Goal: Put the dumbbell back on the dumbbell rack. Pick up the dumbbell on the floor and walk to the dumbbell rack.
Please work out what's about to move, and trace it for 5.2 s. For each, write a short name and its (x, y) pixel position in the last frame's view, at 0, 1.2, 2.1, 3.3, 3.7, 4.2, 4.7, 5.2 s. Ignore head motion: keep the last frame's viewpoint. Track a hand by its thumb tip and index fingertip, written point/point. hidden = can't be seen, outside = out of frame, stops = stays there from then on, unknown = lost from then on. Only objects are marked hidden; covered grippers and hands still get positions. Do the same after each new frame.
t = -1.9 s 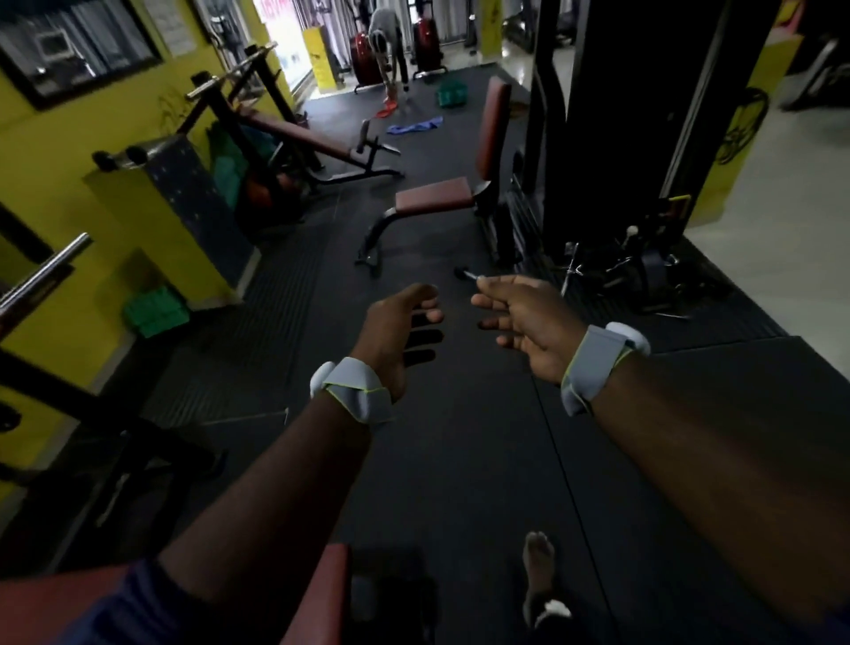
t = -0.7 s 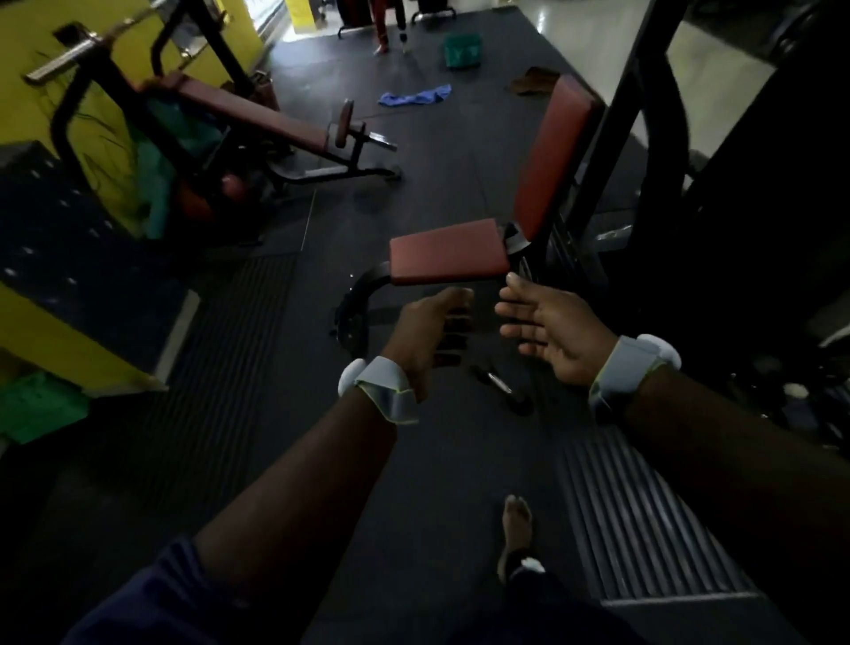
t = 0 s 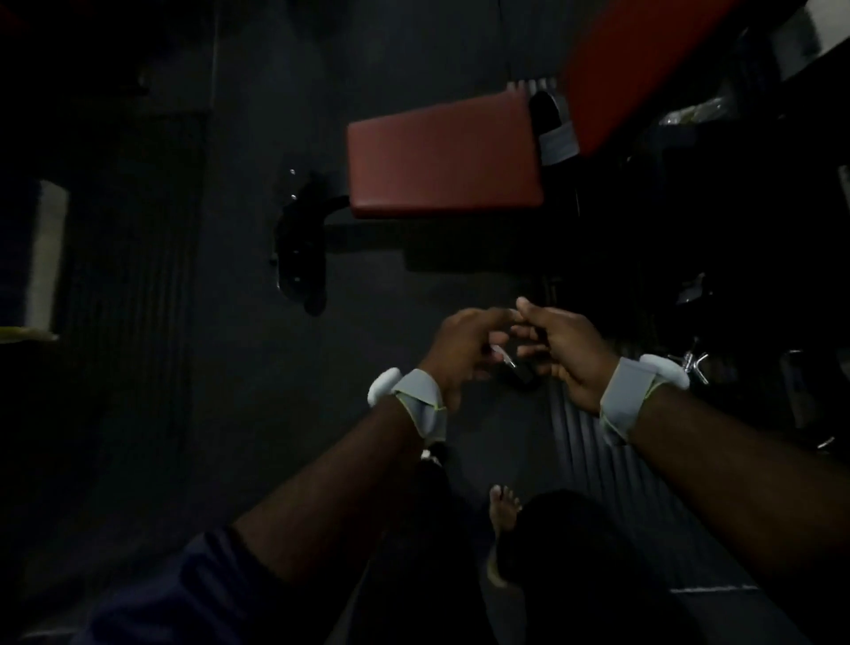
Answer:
left hand: (507, 308)/(507, 317) (486, 336)/(493, 350) unknown
right hand: (512, 295)/(505, 316) (496, 335)/(500, 334) unknown

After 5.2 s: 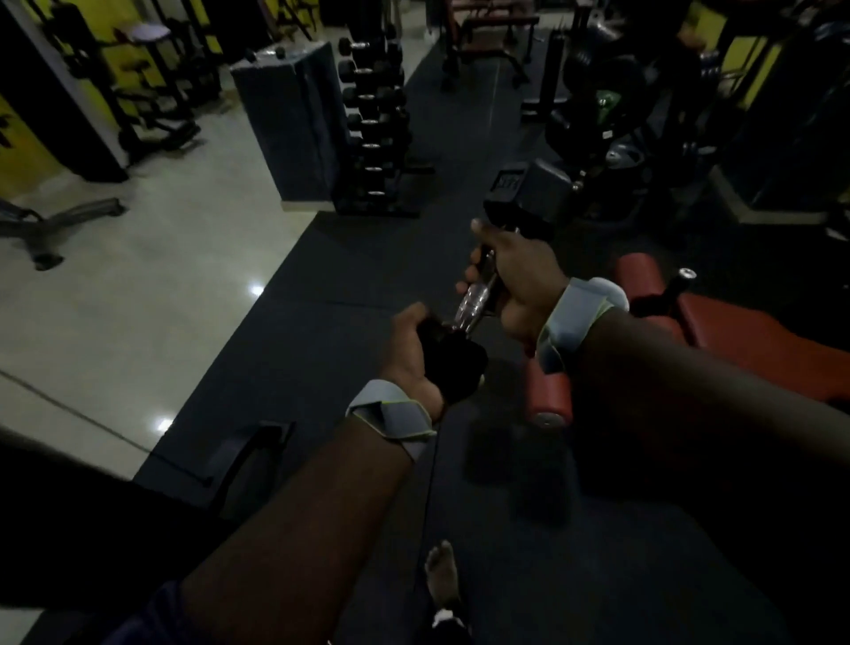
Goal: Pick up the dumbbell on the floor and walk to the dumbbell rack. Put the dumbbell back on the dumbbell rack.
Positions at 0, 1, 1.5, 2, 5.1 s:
black hex dumbbell with chrome handle: (483, 285) (465, 50) (463, 16) (454, 6) outside
left hand: (438, 312)/(450, 328) (451, 66)/(452, 73) (450, 28)/(451, 31) (440, 12)/(443, 15) outside/(377, 7)
right hand: (471, 223)/(479, 243) (466, 2)/(465, 23) outside outside outside

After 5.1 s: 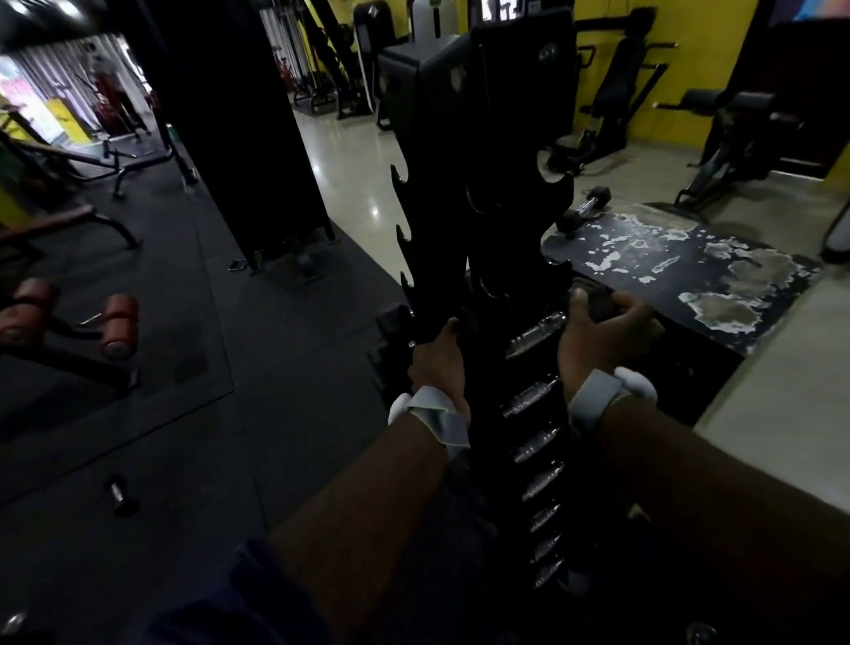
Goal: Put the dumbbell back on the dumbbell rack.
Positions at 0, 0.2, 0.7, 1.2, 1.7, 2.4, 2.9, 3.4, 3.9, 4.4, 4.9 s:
left hand: (459, 316)/(454, 331) (391, 317)/(406, 333) outside outside outside/(12, 273) (59, 181)/(67, 185) (72, 149)/(80, 153) (70, 137)/(75, 139) (73, 133)/(77, 136) (47, 132)/(53, 135) (16, 125)/(22, 128)
right hand: (578, 290)/(610, 306) (453, 288)/(475, 294) outside/(9, 382) outside (14, 258)/(21, 258) (71, 180)/(75, 182) (80, 148)/(82, 150) (79, 139)/(80, 141) (81, 134)/(83, 135) (53, 132)/(55, 133) (21, 126)/(22, 127)

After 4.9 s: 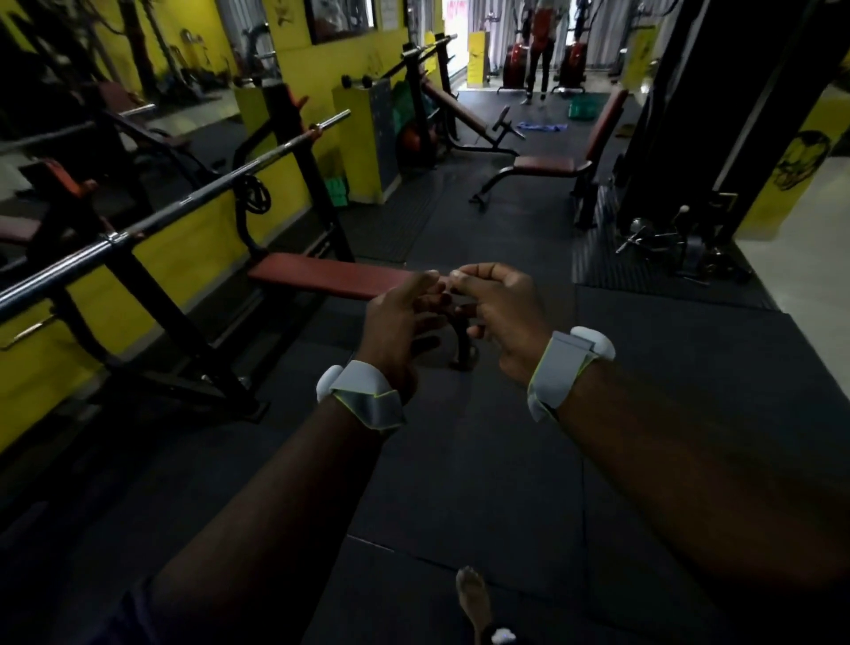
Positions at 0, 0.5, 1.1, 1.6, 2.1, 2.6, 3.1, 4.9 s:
left hand: (432, 270)/(445, 282) (382, 163)/(391, 176) (457, 140)/(462, 153) (515, 106)/(518, 115) (483, 76)/(485, 83) (457, 58)/(457, 65) (426, 42)/(427, 47) (351, 70)/(353, 77)
right hand: (447, 269)/(449, 272) (394, 163)/(395, 167) (469, 135)/(470, 139) (531, 102)/(533, 104) (496, 77)/(497, 80) (465, 58)/(466, 62) (430, 42)/(431, 46) (354, 65)/(354, 69)

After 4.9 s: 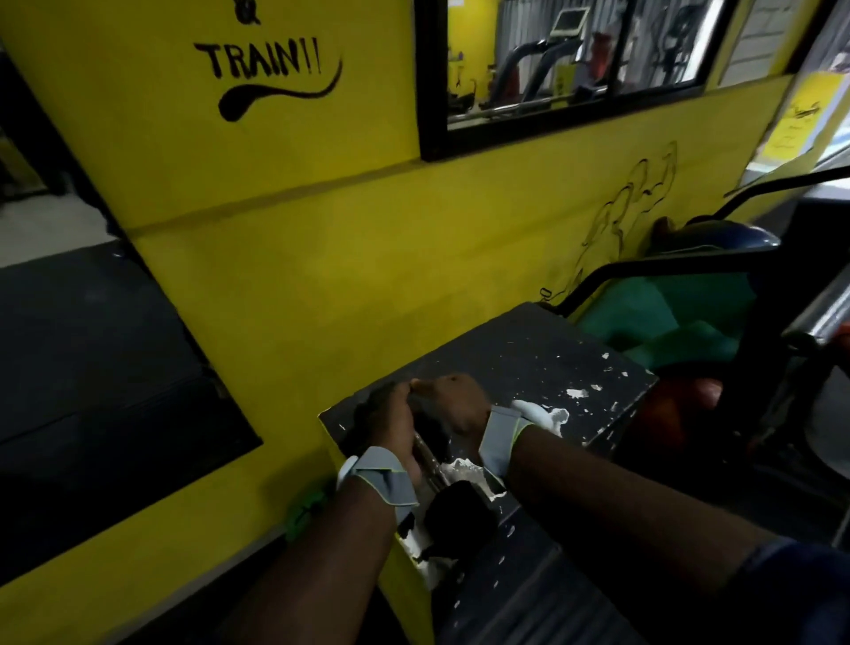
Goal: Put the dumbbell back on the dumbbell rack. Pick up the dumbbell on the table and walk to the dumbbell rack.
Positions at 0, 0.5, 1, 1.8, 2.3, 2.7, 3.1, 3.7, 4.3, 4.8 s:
larger black hex dumbbell with chrome handle: (428, 465) (417, 461) (420, 457) outside hidden hidden hidden hidden hidden hidden
left hand: (414, 383)/(427, 400) (386, 402)/(409, 425) (384, 423)/(393, 431) outside unknown
right hand: (426, 386)/(420, 399) (393, 411)/(405, 434) (389, 436)/(392, 449) outside unknown

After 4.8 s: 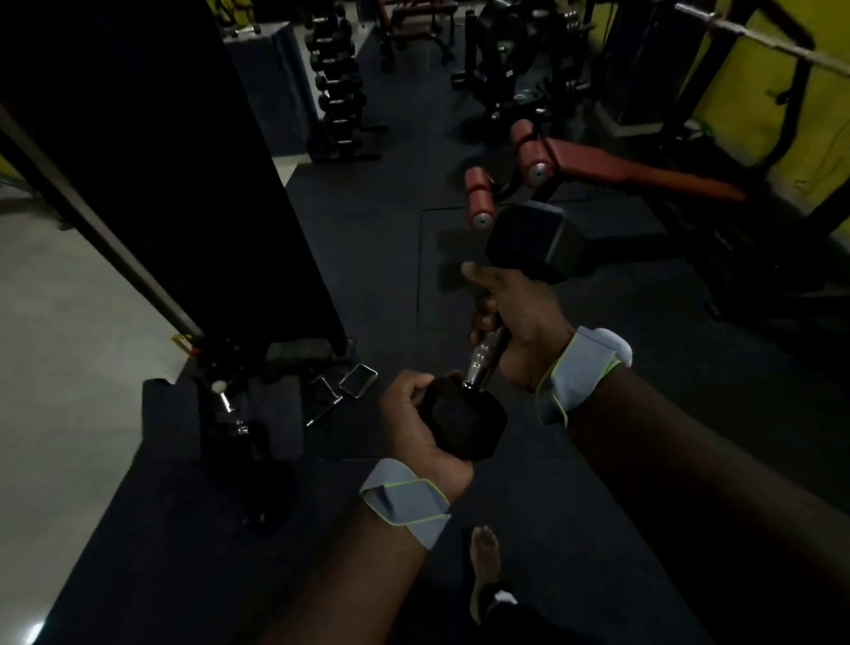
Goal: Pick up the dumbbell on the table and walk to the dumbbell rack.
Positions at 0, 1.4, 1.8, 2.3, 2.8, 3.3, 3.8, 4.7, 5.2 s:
larger black hex dumbbell with chrome handle: (494, 339) (404, 62) (376, 34) (377, 4) outside outside outside outside outside
left hand: (442, 377)/(460, 377) (388, 74)/(394, 79) (362, 43)/(369, 49) (365, 9)/(370, 12) outside outside outside outside outside
right hand: (464, 273)/(486, 284) (395, 44)/(400, 45) (368, 16)/(372, 18) outside outside outside outside outside outside

